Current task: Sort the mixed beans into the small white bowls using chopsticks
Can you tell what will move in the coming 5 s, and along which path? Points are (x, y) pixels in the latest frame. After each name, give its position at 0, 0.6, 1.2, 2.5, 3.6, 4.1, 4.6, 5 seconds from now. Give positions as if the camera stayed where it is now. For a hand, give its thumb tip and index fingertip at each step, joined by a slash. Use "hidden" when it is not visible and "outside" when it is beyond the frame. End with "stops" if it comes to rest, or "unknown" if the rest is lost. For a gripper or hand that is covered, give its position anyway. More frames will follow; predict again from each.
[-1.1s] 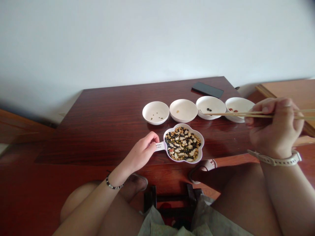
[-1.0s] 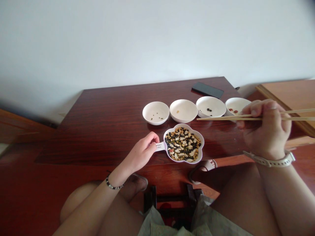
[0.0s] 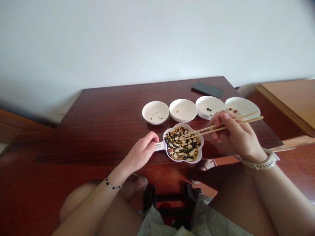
pair of wooden chopsticks: (221, 127) (224, 126) (227, 125) (245, 120) hidden (274, 115) (272, 112) (266, 115)
right hand: (223, 114)/(217, 127) (226, 113)/(220, 127) (230, 112)/(224, 126) (252, 105)/(244, 120) unknown

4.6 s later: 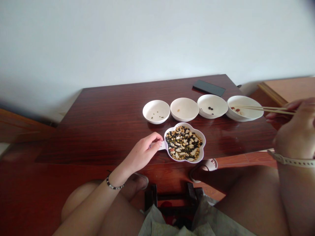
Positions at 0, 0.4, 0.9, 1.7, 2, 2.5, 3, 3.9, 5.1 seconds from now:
pair of wooden chopsticks: (280, 110) (273, 113) (241, 122) (234, 124) (232, 124) (237, 123) (268, 113) (283, 110) (233, 123)
right hand: outside/(293, 109) outside/(286, 114) (246, 108)/(234, 123) (234, 111)/(227, 125) (233, 111)/(226, 125) (241, 108)/(234, 123) (307, 97)/(279, 113) outside/(299, 109) (236, 110)/(226, 124)

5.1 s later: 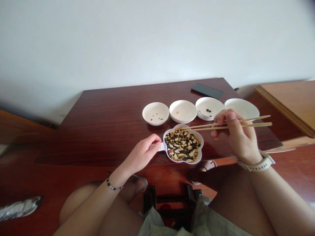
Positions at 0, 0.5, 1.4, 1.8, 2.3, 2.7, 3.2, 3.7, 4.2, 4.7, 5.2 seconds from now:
pair of wooden chopsticks: (227, 125) (218, 127) (211, 129) (211, 129) (210, 128) (213, 127) (231, 112) (213, 127) (208, 130) (212, 129) (211, 128)
right hand: (229, 113)/(220, 126) (219, 118)/(213, 129) (213, 120)/(207, 131) (212, 120)/(205, 130) (211, 119)/(205, 129) (217, 115)/(211, 127) (238, 100)/(228, 112) (218, 115)/(210, 127) (208, 121)/(202, 132) (213, 118)/(207, 131) (212, 118)/(206, 129)

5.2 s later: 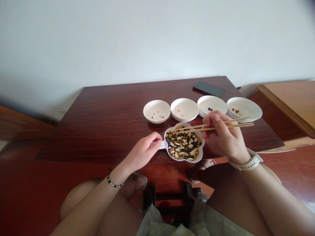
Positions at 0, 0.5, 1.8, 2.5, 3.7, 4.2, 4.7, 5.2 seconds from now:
pair of wooden chopsticks: (214, 126) (216, 124) (234, 116) (254, 116) (288, 108) (283, 108) (291, 108) (286, 108)
right hand: (215, 116)/(208, 128) (216, 114)/(210, 126) (240, 104)/(226, 115) (267, 104)/(250, 112) (297, 96)/(280, 105) (292, 96)/(275, 105) (301, 96)/(281, 105) (295, 95)/(278, 105)

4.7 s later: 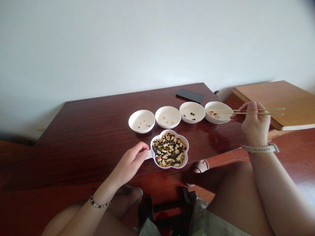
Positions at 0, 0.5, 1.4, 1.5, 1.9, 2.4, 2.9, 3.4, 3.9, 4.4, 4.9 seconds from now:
pair of wooden chopsticks: (248, 112) (244, 112) (245, 112) (245, 112) (246, 112) (247, 112) (232, 111) (209, 115) (210, 118) (190, 131) (187, 133)
yellow soybean: hidden hidden hidden hidden hidden hidden (188, 109) (170, 117) (169, 122) hidden hidden
right hand: (252, 102)/(241, 110) (248, 101)/(239, 110) (248, 101)/(238, 110) (249, 101)/(240, 110) (249, 101)/(239, 109) (252, 102)/(243, 109) (245, 100)/(235, 111) (216, 104)/(210, 115) (218, 106)/(212, 118) (193, 118)/(190, 130) (189, 123)/(185, 133)

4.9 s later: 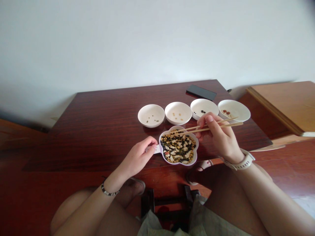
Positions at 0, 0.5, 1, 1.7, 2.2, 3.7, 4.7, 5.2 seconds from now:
pair of wooden chopsticks: (204, 128) (204, 128) (219, 120) (219, 121) (212, 128) (207, 129) (205, 131) (205, 130)
yellow soybean: hidden (167, 136) (176, 120) stops
right hand: (208, 117)/(201, 128) (208, 118)/(201, 129) (229, 107)/(217, 120) (228, 108)/(215, 120) (215, 115)/(208, 128) (208, 117)/(202, 129) stops

